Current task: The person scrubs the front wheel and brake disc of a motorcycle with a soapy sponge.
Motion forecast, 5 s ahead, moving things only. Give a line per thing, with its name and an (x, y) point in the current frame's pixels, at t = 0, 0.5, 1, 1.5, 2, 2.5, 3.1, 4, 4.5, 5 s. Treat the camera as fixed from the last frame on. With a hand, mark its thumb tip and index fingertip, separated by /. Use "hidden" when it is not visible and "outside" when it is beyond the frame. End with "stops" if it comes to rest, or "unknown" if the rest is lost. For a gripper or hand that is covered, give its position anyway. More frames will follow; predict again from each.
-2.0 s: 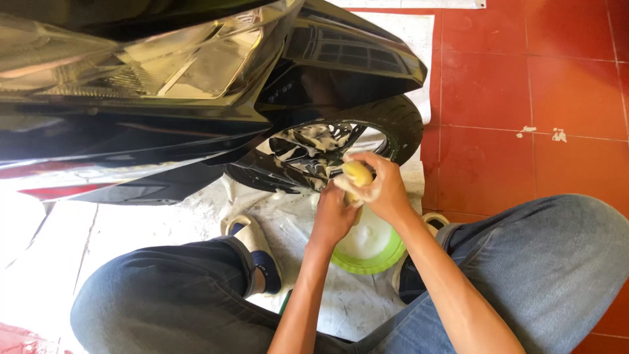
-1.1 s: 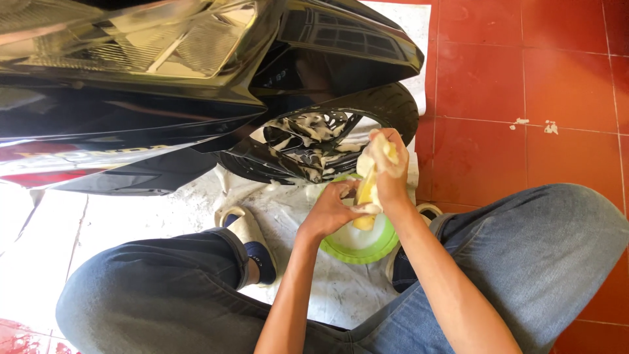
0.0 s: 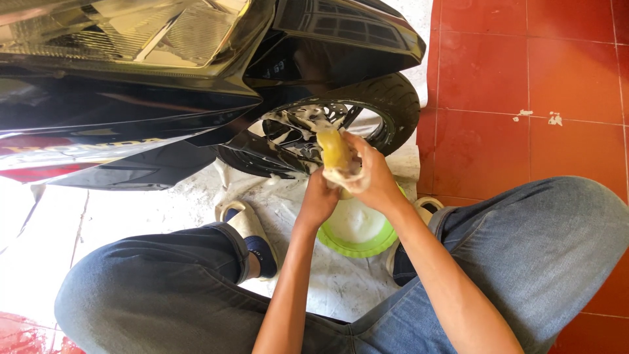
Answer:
yellow soapy sponge: (335, 154) (369, 146) (382, 147) (379, 156) (403, 162) (363, 175) (310, 165) (339, 151) (334, 168) (320, 185)
left hand: (339, 191)/(349, 169) (363, 186)/(345, 157) (366, 189)/(348, 177) (369, 202)/(362, 188) (365, 200)/(343, 161) (382, 193)/(359, 158) (306, 163)/(288, 152) (290, 163)/(281, 170) (285, 172)/(275, 161) (280, 156)/(256, 155)
right hand: (333, 175)/(342, 130) (363, 144)/(378, 127) (379, 140)/(384, 126) (362, 156)/(372, 138) (383, 148)/(395, 156) (348, 173)/(363, 178) (329, 189)/(335, 167) (334, 165)/(338, 150) (337, 173)/(336, 169) (319, 164)/(315, 172)

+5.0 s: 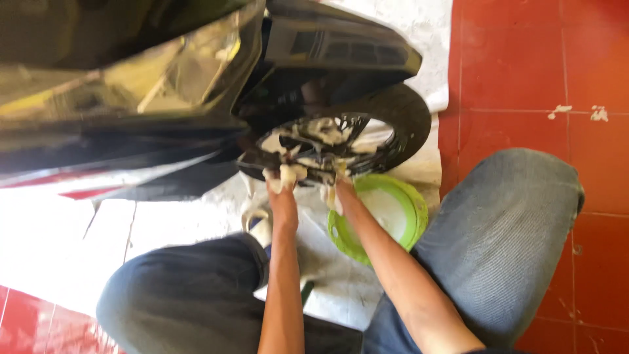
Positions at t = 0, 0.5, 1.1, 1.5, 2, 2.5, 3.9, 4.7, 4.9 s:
yellow soapy sponge: (334, 189) (366, 154) (334, 153) (360, 183) (348, 186) (341, 182) (353, 152) (356, 156) (358, 155)
left hand: (286, 165)/(266, 164) (290, 183)/(268, 167) (291, 184)/(270, 166) (293, 185)/(272, 164) (306, 186)/(284, 163) (302, 186)/(279, 170) (296, 193)/(280, 173) (296, 189)/(274, 166) (295, 189)/(275, 165)
right hand: (331, 168)/(329, 176) (358, 161)/(368, 151) (330, 155)/(335, 142) (356, 190)/(363, 180) (360, 166)/(358, 158) (344, 171)/(342, 171) (355, 142)/(356, 139) (345, 143)/(356, 136) (331, 149)/(350, 127)

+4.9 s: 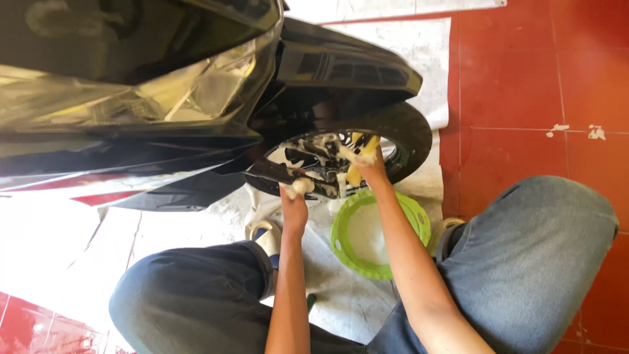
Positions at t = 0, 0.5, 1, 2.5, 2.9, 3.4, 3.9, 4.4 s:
left hand: (301, 192)/(282, 169) (300, 193)/(281, 172) (302, 195)/(283, 171) (297, 189)/(295, 176) (297, 192)/(289, 178) (300, 195)/(286, 175) (298, 191)/(281, 173) (301, 185)/(285, 167)
right hand: (336, 156)/(355, 135) (353, 141)/(366, 136) (382, 139)/(372, 137) (366, 144)/(364, 147) (365, 144)/(364, 145) (365, 134)/(367, 140) (371, 141)/(368, 140) (376, 143)/(385, 156)

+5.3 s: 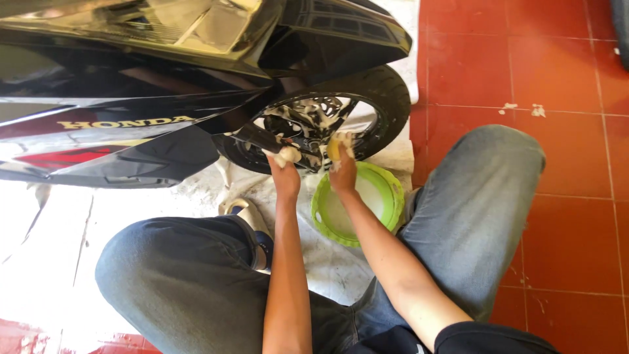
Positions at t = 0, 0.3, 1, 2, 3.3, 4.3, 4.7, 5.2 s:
yellow soapy sponge: (337, 150) (362, 151) (352, 157) (295, 134) (257, 148) (265, 150) (273, 134) (272, 131)
left hand: (289, 161)/(266, 141) (289, 159)/(269, 138) (293, 154)/(272, 138) (283, 147)/(279, 147) (213, 125)/(194, 110) (238, 131)/(213, 120) (265, 131)/(244, 127) (269, 148)/(253, 129)
right hand: (333, 166)/(340, 141) (360, 139)/(369, 142) (355, 144)/(366, 143) (291, 132)/(285, 125) (286, 147)/(262, 141) (296, 146)/(271, 144) (291, 135)/(283, 131) (287, 135)/(280, 128)

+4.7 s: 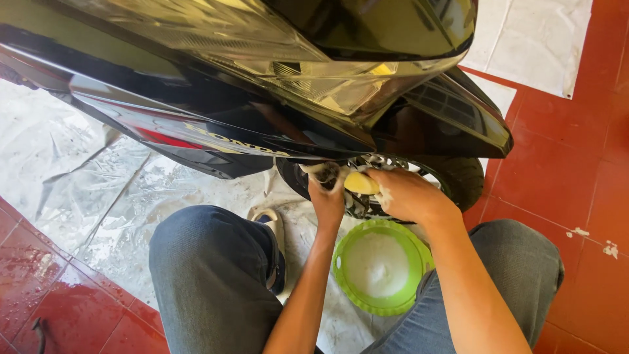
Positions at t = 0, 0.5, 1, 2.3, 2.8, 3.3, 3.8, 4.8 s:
yellow soapy sponge: (361, 184) (360, 180) (357, 180) (358, 177) (354, 175) (397, 205) (391, 209) (380, 212)
left hand: (346, 174)/(327, 161) (340, 188)/(333, 166) (355, 198)/(332, 182) (336, 178)/(312, 163) (360, 203)/(348, 189) (366, 202)/(363, 195) (367, 205)/(362, 195) (363, 207)/(363, 214)
right hand: (379, 193)/(370, 185) (374, 191)/(367, 180) (374, 190)/(363, 178) (373, 189)/(368, 174) (368, 189)/(365, 166) (411, 222)/(403, 199) (387, 203)/(395, 198) (370, 192)/(376, 201)

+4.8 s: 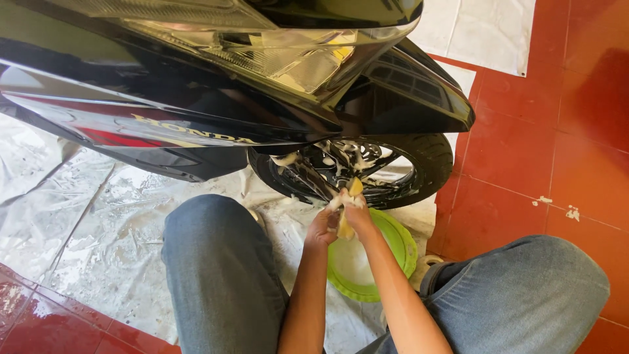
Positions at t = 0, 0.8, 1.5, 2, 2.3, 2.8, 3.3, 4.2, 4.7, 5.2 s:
yellow soapy sponge: (350, 206) (349, 206) (349, 204) (349, 203) (349, 205) (342, 203) (342, 202) (339, 193) (345, 196) (309, 207)
left hand: (334, 203)/(335, 210) (335, 206)/(327, 202) (334, 202)/(331, 197) (334, 200)/(331, 195) (336, 216)/(322, 212) (317, 193)/(320, 192) (308, 194)/(319, 191) (301, 196)/(308, 195) (308, 193)/(318, 192) (321, 207)/(316, 207)
right hand: (339, 188)/(346, 196) (339, 188)/(345, 196) (340, 187)/(346, 192) (339, 184)/(347, 190) (337, 184)/(345, 192) (336, 186)/(344, 192) (333, 181)/(338, 191) (325, 175)/(338, 183) (322, 202)/(341, 195) (323, 206)/(338, 194)

